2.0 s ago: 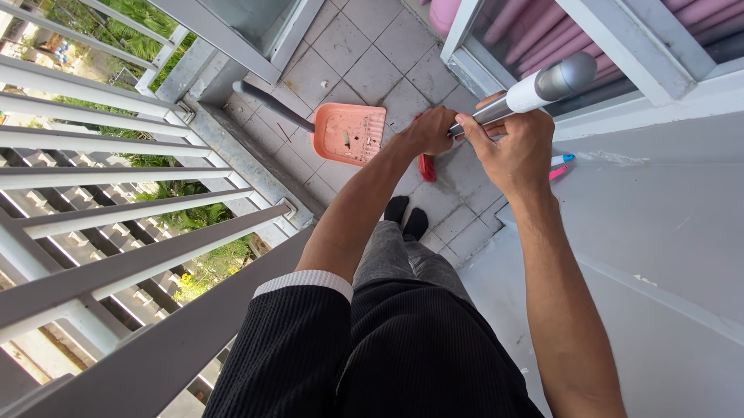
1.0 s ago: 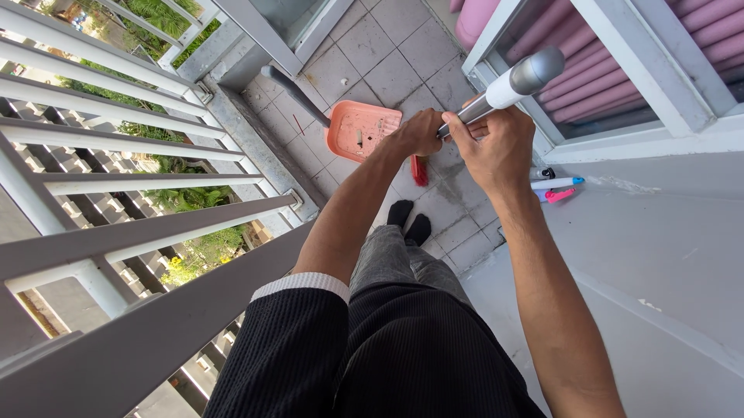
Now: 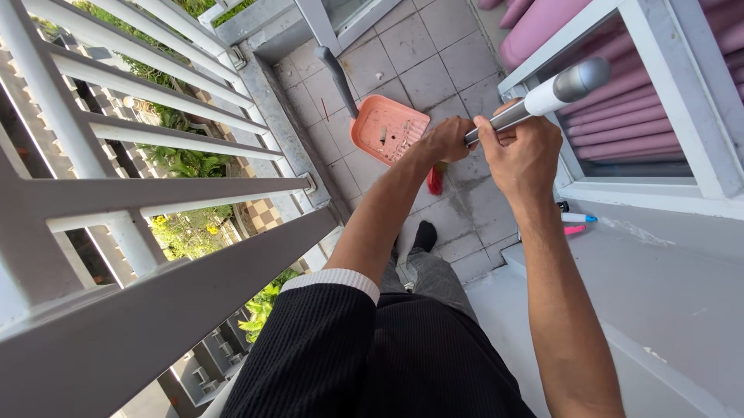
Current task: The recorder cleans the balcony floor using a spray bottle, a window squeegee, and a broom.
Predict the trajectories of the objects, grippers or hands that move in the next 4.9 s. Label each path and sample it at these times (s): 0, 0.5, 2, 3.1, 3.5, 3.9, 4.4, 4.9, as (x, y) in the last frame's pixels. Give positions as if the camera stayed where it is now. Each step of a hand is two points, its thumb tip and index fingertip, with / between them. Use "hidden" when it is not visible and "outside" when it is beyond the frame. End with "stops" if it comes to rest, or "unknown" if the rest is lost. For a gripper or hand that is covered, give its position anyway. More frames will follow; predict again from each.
red broom with silver handle: (471, 137) (480, 135) (496, 140) (500, 131) (505, 133) (497, 135) (513, 130) (486, 123)
left hand: (469, 145)/(470, 141) (478, 145)/(477, 141) (484, 146)/(483, 146) (484, 134)/(489, 138) (489, 137)/(495, 138) (483, 140)/(484, 141) (503, 137)/(513, 133) (491, 131)/(487, 124)
right hand: (478, 119)/(494, 128) (492, 119)/(506, 120) (520, 134)/(533, 137) (528, 123)/(540, 128) (528, 125)/(543, 130) (520, 129)/(534, 133) (543, 115)/(556, 114) (501, 104)/(513, 106)

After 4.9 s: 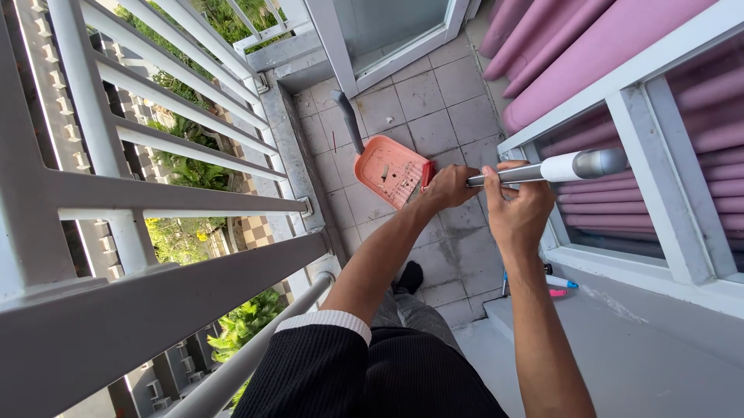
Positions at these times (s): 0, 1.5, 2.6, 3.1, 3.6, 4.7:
red broom with silver handle: (474, 181) (463, 174) (457, 173) (466, 160) (448, 124) (439, 146)
left hand: (479, 189)/(477, 181) (471, 185)/(469, 177) (391, 155)/(412, 137) (363, 143)/(371, 121) (338, 120)/(340, 99) (339, 108)/(337, 79)
right hand: (485, 168)/(496, 171) (468, 163)/(478, 165) (475, 143)/(491, 139) (475, 127)/(491, 121) (454, 91)/(462, 93) (433, 141)/(440, 140)

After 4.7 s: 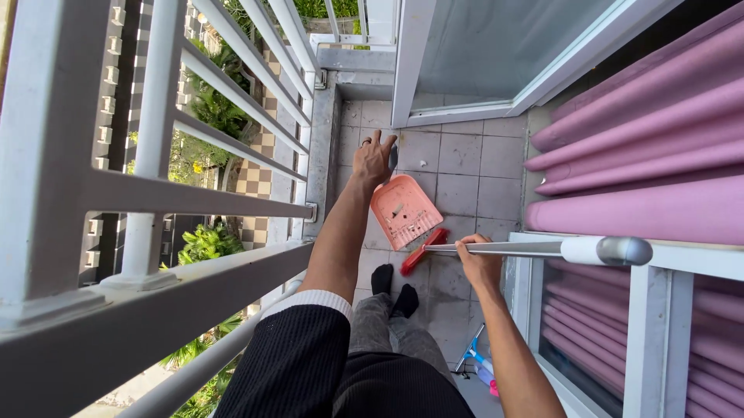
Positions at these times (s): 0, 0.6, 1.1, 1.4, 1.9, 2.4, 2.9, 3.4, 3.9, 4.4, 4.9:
red broom with silver handle: (462, 248) (463, 241) (457, 229) (458, 225) (454, 215) (451, 209) (433, 210) (422, 210) (420, 208) (392, 215) (376, 220)
salmon-pink dustpan with long gray handle: (402, 209) (403, 205) (404, 206) (400, 207) (392, 211) (379, 217) (370, 234) (354, 249) (351, 267) (347, 257) (340, 254)
left hand: (383, 166)/(394, 139) (388, 154)/(393, 150) (389, 167)/(396, 157) (381, 172)/(387, 162) (366, 188)/(370, 178) (348, 212)/(346, 202) (336, 250)/(326, 242) (338, 295)/(325, 291) (346, 315)/(333, 316) (342, 307)/(328, 309) (335, 302)/(322, 303)
right hand: (458, 242)/(465, 243) (455, 235)/(461, 236) (453, 222)/(458, 227) (455, 218)/(461, 224) (454, 208)/(461, 213) (451, 202)/(461, 203) (431, 203)/(437, 202) (419, 204)/(425, 199) (416, 206)/(422, 201) (385, 214)/(390, 208) (369, 219)/(374, 210)

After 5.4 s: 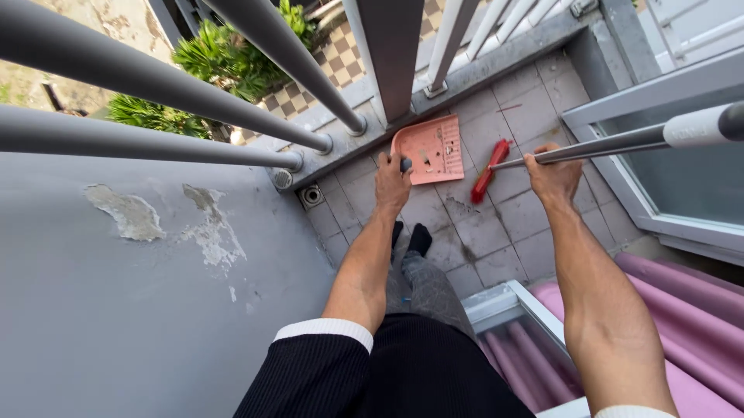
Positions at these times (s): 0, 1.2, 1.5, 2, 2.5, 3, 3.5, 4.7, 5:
red broom with silver handle: (528, 161) (530, 159) (538, 160) (574, 163) (579, 175) (566, 178) (570, 184) (602, 161) (601, 166)
left hand: (411, 170)/(402, 159) (401, 178)/(391, 168) (394, 174)/(379, 153) (396, 177)/(376, 147) (396, 160)/(377, 132) (428, 161)/(413, 139) (473, 189)/(464, 167) (529, 183)/(511, 163) (551, 185)/(525, 160)
right hand: (525, 161)/(535, 160) (531, 155)/(538, 153) (540, 156)/(547, 154) (584, 158)/(590, 156) (590, 167)/(598, 171) (571, 173)/(577, 172) (567, 178)/(578, 173) (595, 157)/(603, 149) (588, 155)/(595, 147)

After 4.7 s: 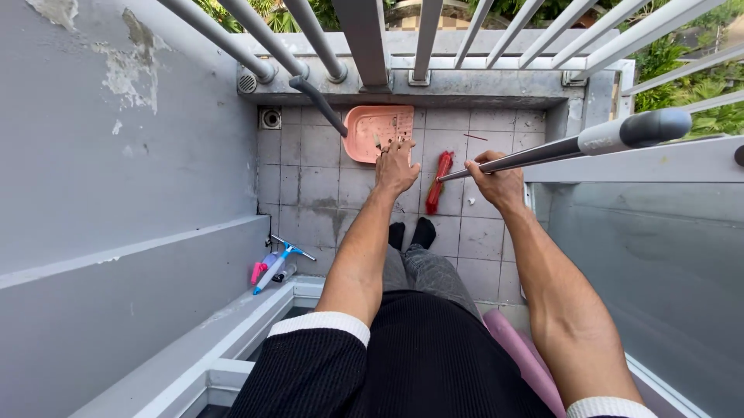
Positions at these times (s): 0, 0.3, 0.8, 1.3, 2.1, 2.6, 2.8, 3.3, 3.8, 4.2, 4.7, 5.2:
red broom with silver handle: (472, 170) (461, 165) (469, 167) (475, 174) (412, 208) (434, 198) (449, 186) (489, 163) (514, 154) (521, 147) (522, 133) (532, 121)
left hand: (416, 166)/(411, 142) (430, 175)/(422, 144) (472, 175)/(470, 164) (479, 177)/(466, 168) (414, 207)/(403, 200) (432, 196)/(428, 194) (446, 183)/(443, 184) (485, 159)/(480, 166) (507, 153)/(505, 162) (515, 146)/(512, 154) (511, 130)/(506, 140) (524, 129)/(523, 127)
right hand: (467, 162)/(478, 161) (454, 149)/(465, 148) (460, 165)/(470, 164) (469, 177)/(476, 172) (433, 203)/(432, 192) (459, 199)/(454, 190) (477, 183)/(474, 174) (523, 156)/(521, 149) (552, 146)/(546, 137) (564, 135)/(557, 126) (561, 130)/(553, 121) (559, 115)/(565, 96)

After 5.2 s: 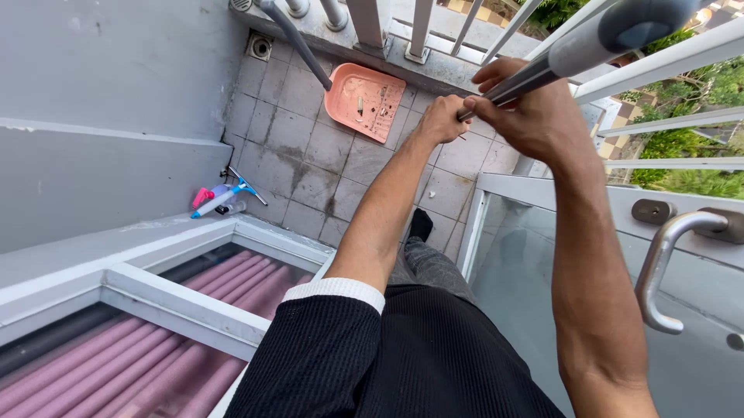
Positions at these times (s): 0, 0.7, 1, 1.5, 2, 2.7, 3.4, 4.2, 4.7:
red broom with silver handle: (464, 115) (472, 144) (472, 154) (478, 141) (483, 127) (482, 121) (497, 109) (487, 135) (492, 117)
left hand: (468, 126)/(468, 123) (485, 153)/(478, 157) (480, 164)/(477, 167) (482, 149)/(485, 146) (484, 137)/(478, 142) (483, 131)/(484, 130) (505, 120)/(499, 117) (496, 148)/(484, 149) (499, 129)/(492, 125)
right hand: (466, 106)/(480, 90) (479, 93)/(498, 110) (477, 109)/(497, 129) (480, 109)/(500, 121) (484, 102)/(505, 113) (483, 103)/(503, 109) (513, 78)/(532, 89) (498, 107)/(512, 117) (511, 96)/(523, 107)

